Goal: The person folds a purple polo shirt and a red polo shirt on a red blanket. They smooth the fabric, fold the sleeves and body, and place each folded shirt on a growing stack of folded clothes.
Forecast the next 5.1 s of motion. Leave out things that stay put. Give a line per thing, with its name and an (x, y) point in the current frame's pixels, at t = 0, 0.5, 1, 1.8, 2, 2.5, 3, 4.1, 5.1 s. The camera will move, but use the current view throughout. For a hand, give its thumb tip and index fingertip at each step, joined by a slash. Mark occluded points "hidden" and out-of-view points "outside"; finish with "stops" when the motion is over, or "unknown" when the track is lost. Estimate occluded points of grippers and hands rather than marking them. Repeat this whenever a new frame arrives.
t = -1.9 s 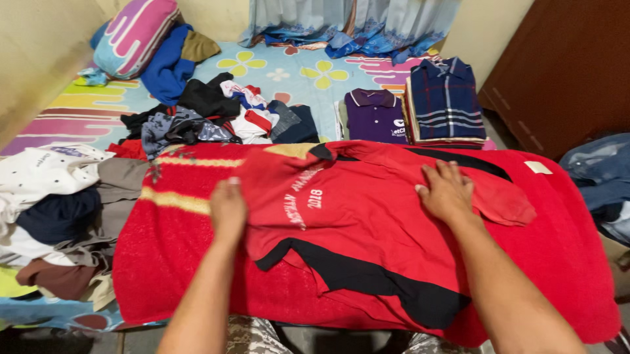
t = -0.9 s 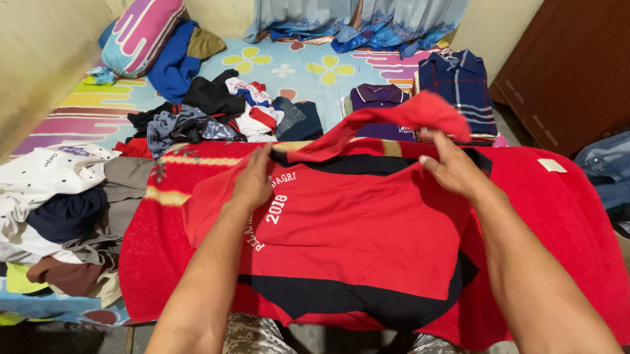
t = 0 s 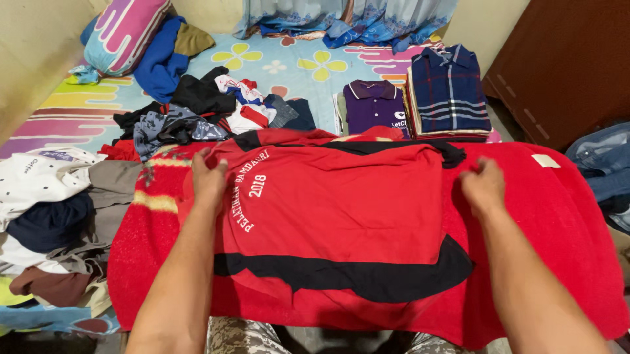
red polo shirt with black side panels: (330, 216) (325, 213) (341, 213) (348, 208) (353, 213) (356, 212) (357, 207) (399, 218) (419, 219)
left hand: (221, 160)/(210, 152) (337, 219)/(333, 204) (306, 210)/(301, 197) (315, 146)/(322, 139) (314, 162)/(323, 149) (310, 140)/(311, 136) (276, 153)/(273, 144) (399, 304)/(427, 290) (394, 208)/(404, 196)
right hand: (462, 172)/(475, 158) (403, 210)/(408, 201) (492, 221)/(492, 212) (456, 143)/(466, 123) (473, 146)/(490, 135) (457, 152)/(454, 144) (455, 170)/(474, 163) (417, 237)/(409, 205) (414, 244)/(411, 231)

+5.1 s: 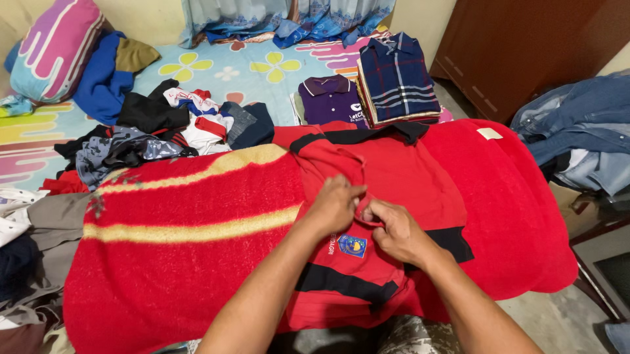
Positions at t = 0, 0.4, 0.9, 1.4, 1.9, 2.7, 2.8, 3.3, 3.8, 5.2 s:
left hand: (355, 200)/(363, 187) (357, 219)/(360, 211) (327, 174)/(349, 151) (326, 168)/(320, 167) (344, 181)/(343, 163) (382, 219)/(380, 212) (378, 222)/(380, 217) (362, 201)/(364, 195) (368, 202)/(371, 201) (362, 206)/(360, 200)
right hand: (376, 231)/(372, 219) (358, 176)/(370, 162) (365, 177)/(365, 180) (372, 190)/(369, 192) (395, 225)/(405, 213) (393, 206)/(386, 210) (387, 194)/(381, 199) (374, 204)/(372, 201) (373, 200)/(377, 201) (367, 201)/(369, 207)

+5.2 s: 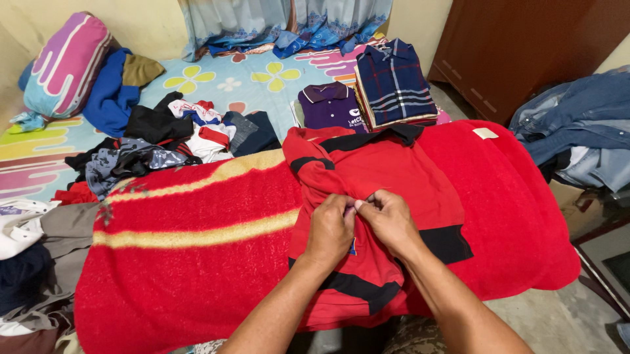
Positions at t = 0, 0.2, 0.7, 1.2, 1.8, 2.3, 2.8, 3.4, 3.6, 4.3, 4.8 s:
red polo shirt with black side panels: (376, 208) (375, 207) (375, 206) (375, 207) (373, 208) (374, 206) (375, 206) (374, 207) (373, 207) (364, 212) (358, 216)
left hand: (354, 207)/(351, 201) (355, 206)/(351, 202) (356, 204)/(352, 206) (334, 210)/(333, 218) (328, 222)/(338, 198) (337, 215)/(338, 216) (336, 222)/(330, 218) (315, 205)/(325, 186) (351, 224)/(343, 198) (290, 209)/(296, 199) (268, 249)/(277, 223)
right hand: (359, 202)/(362, 209) (359, 200)/(357, 203) (361, 203)/(368, 197) (348, 216)/(352, 208) (346, 215)/(346, 198) (349, 215)/(348, 202) (346, 221)/(346, 203) (326, 260)/(328, 224) (319, 299)/(300, 268) (311, 208)/(305, 204) (330, 197)/(319, 186)

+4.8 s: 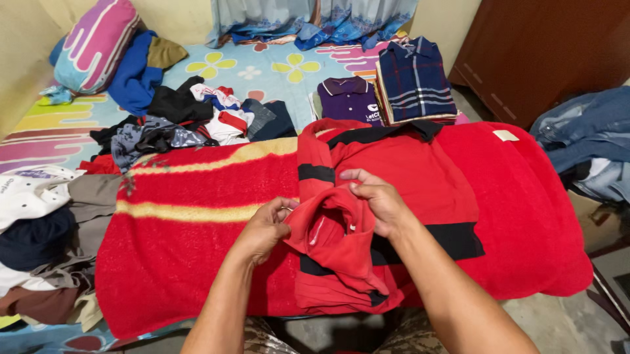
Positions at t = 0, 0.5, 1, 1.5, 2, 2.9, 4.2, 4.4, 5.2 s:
red polo shirt with black side panels: (379, 206) (381, 206) (376, 205) (380, 206) (380, 207) (386, 211) (383, 208) (374, 208) (329, 201)
left hand: (288, 233)/(298, 208) (293, 204)/(296, 201) (308, 179)/(333, 182) (318, 173)/(338, 176) (345, 240)/(345, 212) (341, 219)/(334, 212) (325, 196)/(317, 195) (288, 188)/(293, 180) (184, 181)/(178, 163)
right hand: (352, 187)/(343, 175) (363, 206)/(346, 166) (349, 213)/(337, 175) (349, 232)/(337, 179) (359, 186)/(369, 157) (388, 162)/(392, 148) (338, 204)/(320, 203) (365, 191)/(356, 191) (430, 165)/(450, 143)

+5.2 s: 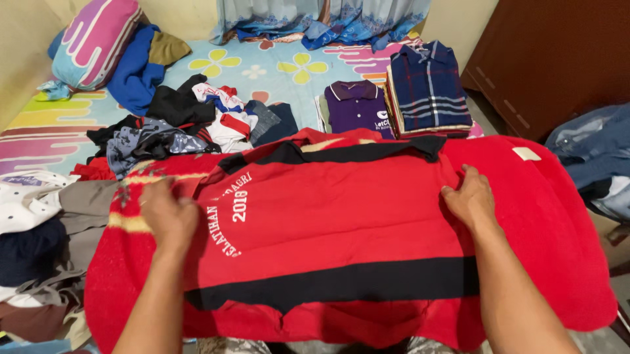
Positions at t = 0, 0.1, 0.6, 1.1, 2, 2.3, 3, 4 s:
red polo shirt with black side panels: (335, 224) (333, 226) (334, 218) (335, 201) (341, 203) (340, 209) (341, 218) (344, 219)
left hand: (178, 198)/(172, 179) (208, 179)/(207, 164) (244, 151)/(242, 160) (211, 128)/(217, 131) (268, 197)/(267, 188) (207, 216)/(190, 209) (181, 246)/(163, 228) (215, 213)/(201, 204)
right hand: (444, 188)/(467, 165) (438, 178)/(462, 153) (418, 140)/(422, 139) (427, 134)/(430, 112) (456, 195)/(458, 174) (468, 218)/(472, 194) (467, 253)/(465, 220) (365, 195)/(370, 183)

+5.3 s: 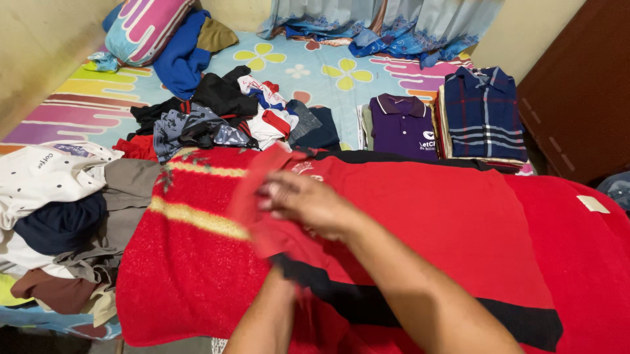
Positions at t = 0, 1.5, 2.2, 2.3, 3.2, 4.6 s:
red polo shirt with black side panels: (399, 241) (385, 247) (387, 248) (388, 248) (380, 246) (373, 252)
left hand: (324, 211)/(335, 205) (217, 193)/(213, 203) (207, 235)/(194, 226) (204, 236)/(193, 231) (251, 166)/(239, 177) (202, 268)/(210, 265)
right hand: (280, 190)/(272, 177) (307, 272)/(310, 233) (315, 275)/(319, 238) (315, 275)/(319, 238) (471, 230)/(489, 215) (523, 285)/(546, 277)

